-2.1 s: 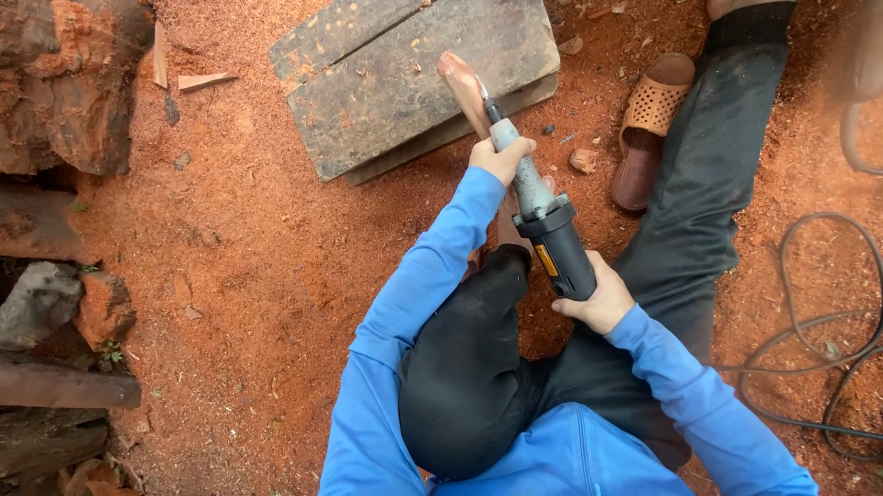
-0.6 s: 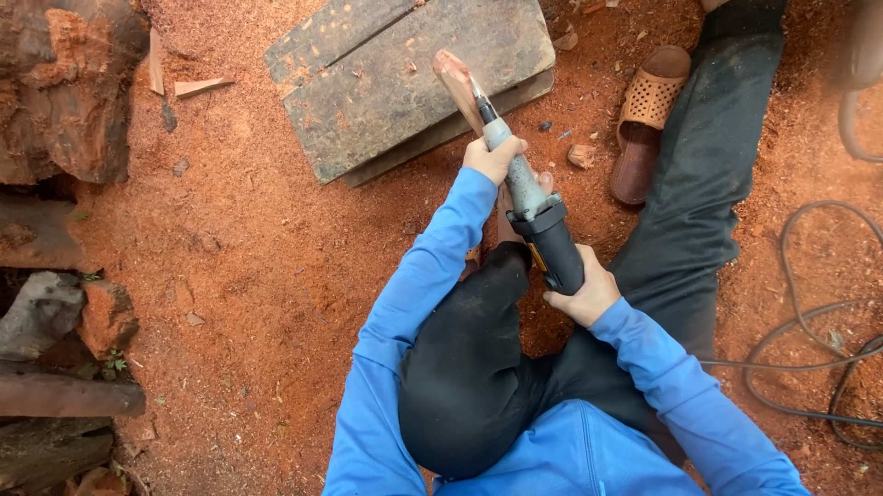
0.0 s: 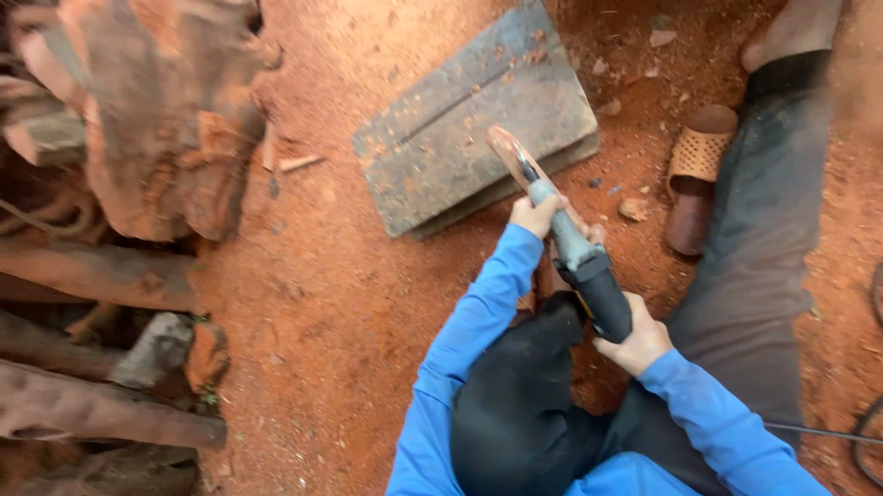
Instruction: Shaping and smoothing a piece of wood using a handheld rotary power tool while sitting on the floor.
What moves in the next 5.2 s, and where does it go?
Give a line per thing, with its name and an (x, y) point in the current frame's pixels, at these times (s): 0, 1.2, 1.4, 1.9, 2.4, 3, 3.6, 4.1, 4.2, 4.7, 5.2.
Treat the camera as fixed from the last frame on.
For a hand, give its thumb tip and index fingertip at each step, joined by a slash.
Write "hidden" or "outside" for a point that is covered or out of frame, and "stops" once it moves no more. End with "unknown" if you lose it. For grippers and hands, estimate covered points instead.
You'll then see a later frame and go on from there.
grey and black rotary grinder: (578, 256) (572, 252) (571, 254) (588, 239) (579, 242) (577, 241) (575, 244) (573, 257) (590, 265) (617, 250) (596, 254)
long reddish wood workpiece: (524, 174) (524, 174) (524, 174) (524, 174) (524, 174) (524, 174) (524, 174) (524, 174) (524, 174) (541, 188) (535, 184)
left hand: (569, 200)/(560, 201) (552, 194)/(546, 192) (550, 190)/(541, 189) (576, 181)/(548, 190) (563, 186)/(549, 193) (557, 187)/(551, 191) (550, 189)/(545, 191) (546, 200)/(541, 193) (525, 199)/(528, 205) (551, 223)/(538, 207) (557, 211)/(533, 205)
right hand: (591, 336)/(616, 291) (592, 328)/(613, 286) (591, 333)/(612, 287) (628, 340)/(628, 298) (609, 340)/(626, 289) (603, 336)/(622, 287) (601, 333)/(621, 285) (597, 356)/(606, 303) (603, 369)/(610, 316) (611, 364)/(627, 325) (591, 355)/(609, 319)

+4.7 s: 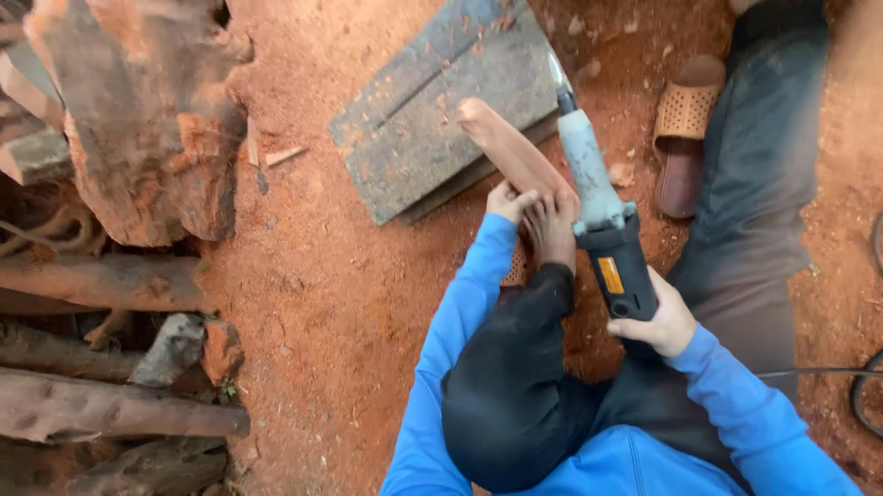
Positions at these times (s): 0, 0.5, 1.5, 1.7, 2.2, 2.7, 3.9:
grey and black rotary grinder: (603, 218) (583, 223) (619, 209) (625, 211) (583, 231) (583, 224) (614, 224)
left hand: (540, 193)/(526, 177) (544, 180)/(520, 176) (551, 170)/(531, 172) (556, 172)/(530, 183) (578, 163)/(557, 175) (570, 163)/(560, 168) (544, 162)/(532, 178)
right hand: (601, 335)/(616, 294) (582, 327)/(599, 289) (615, 326)/(625, 284) (623, 324)/(632, 282) (604, 332)/(619, 289) (609, 319)/(630, 268) (607, 334)/(629, 300)

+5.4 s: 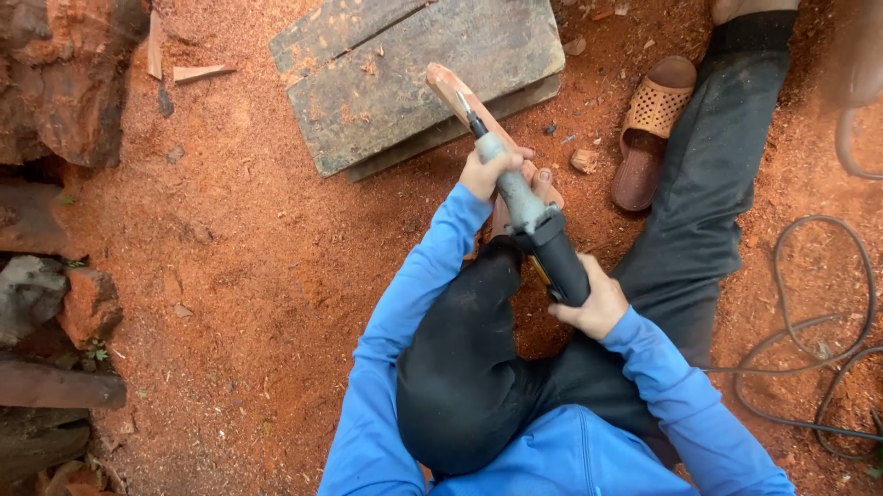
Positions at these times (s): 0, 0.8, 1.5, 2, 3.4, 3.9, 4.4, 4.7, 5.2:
grey and black rotary grinder: (531, 219) (580, 247) (546, 235) (541, 222) (542, 219) (538, 220) (535, 223) (549, 215) (549, 208)
left hand: (524, 157)/(521, 154) (531, 131)/(508, 114) (569, 153)/(535, 155) (546, 153)/(520, 154) (550, 147)/(537, 149) (544, 147)/(531, 148) (535, 144)/(519, 146) (553, 147)/(517, 149) (545, 138)/(521, 140)
right hand: (547, 310)/(568, 260) (542, 379)/(557, 335) (530, 341)/(554, 308) (536, 325)/(561, 286) (530, 314)/(562, 274) (532, 309)/(565, 270) (529, 319)/(563, 274) (557, 327)/(575, 287) (555, 318)/(581, 274)

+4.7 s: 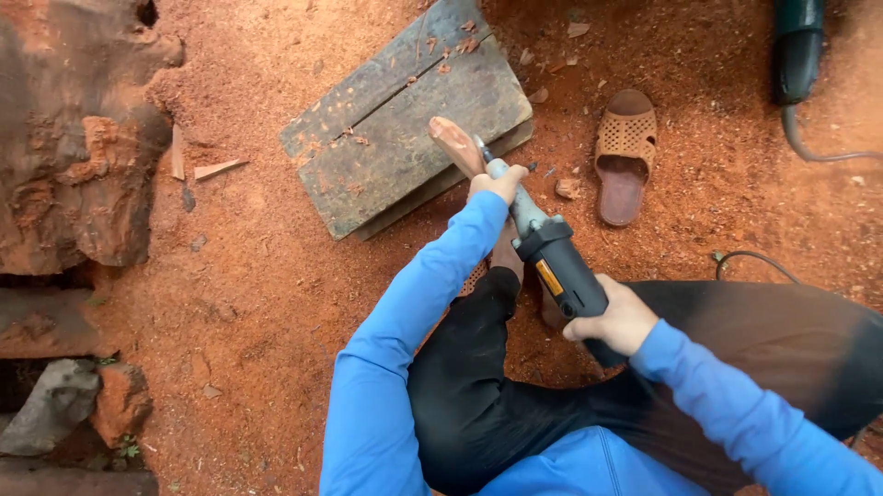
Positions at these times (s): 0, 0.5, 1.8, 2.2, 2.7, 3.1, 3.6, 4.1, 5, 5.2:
grey and black rotary grinder: (537, 231) (536, 225) (532, 229) (531, 229) (531, 226) (567, 205) (552, 220) (516, 234) (512, 242) (511, 245)
long reddish wood workpiece: (472, 165) (472, 165) (472, 165) (472, 165) (472, 165) (482, 166) (480, 163) (494, 172) stops
left hand: (529, 172)/(499, 181) (521, 166)/(502, 173) (514, 165)/(509, 168) (513, 167)/(511, 169) (493, 166)/(500, 167) (511, 191)/(493, 179) (507, 189)/(484, 182) (528, 198)/(512, 198) (516, 196)/(500, 198) (516, 194)/(499, 197)
right hand: (563, 331)/(574, 293) (558, 321)/(576, 278) (551, 314)/(573, 269) (551, 311)/(574, 266) (543, 326)/(560, 274) (566, 327)/(575, 284) (546, 325)/(559, 285) (500, 317)/(521, 283) (506, 298)/(528, 292) (506, 298)/(529, 290)

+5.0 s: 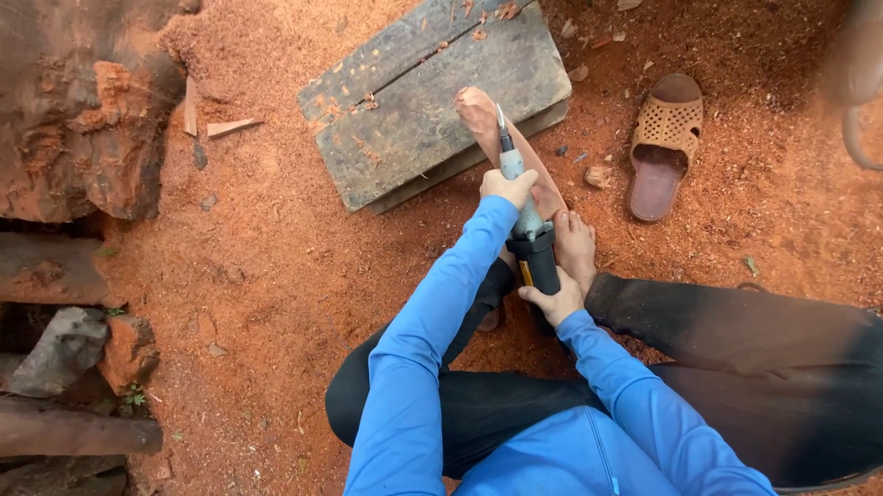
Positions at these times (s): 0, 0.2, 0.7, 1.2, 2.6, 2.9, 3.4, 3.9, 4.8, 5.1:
grey and black rotary grinder: (527, 229) (526, 231) (497, 236) (527, 236) (531, 226) stops
left hand: (536, 180)/(519, 182) (536, 179)/(517, 180) (503, 190)/(486, 185) (530, 184)/(515, 186) (534, 177)/(517, 175) (533, 172)/(517, 171) (516, 169)/(516, 170) (533, 172)/(517, 172) stops
right hand: (517, 286)/(540, 281) (517, 285)/(540, 278) (501, 300)/(524, 280) (517, 295)/(540, 282) (521, 291)/(543, 281) (517, 290)/(549, 265) (524, 286)/(563, 220) (528, 290)/(557, 262) (528, 280)/(553, 267) (529, 280)/(558, 256)

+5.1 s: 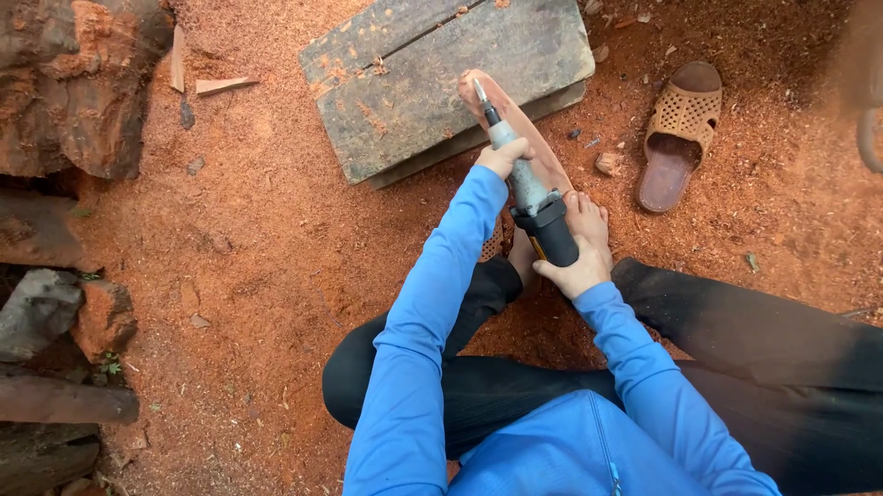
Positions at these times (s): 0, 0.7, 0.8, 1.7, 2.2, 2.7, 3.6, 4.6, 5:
left hand: (536, 149)/(522, 149) (546, 143)/(524, 145) (550, 139)/(526, 141) (528, 148)/(520, 148) (547, 164)/(534, 164) (538, 161)/(531, 161) (547, 164)/(535, 164) (533, 144)/(525, 144) (547, 125)/(538, 130)
right hand: (532, 261)/(561, 239) (547, 269)/(578, 198) (546, 266)/(573, 232) (552, 270)/(583, 194) (567, 203)/(575, 188) (560, 225)/(573, 213) (545, 225)/(562, 218) (548, 270)/(579, 198) (526, 259)/(559, 241)

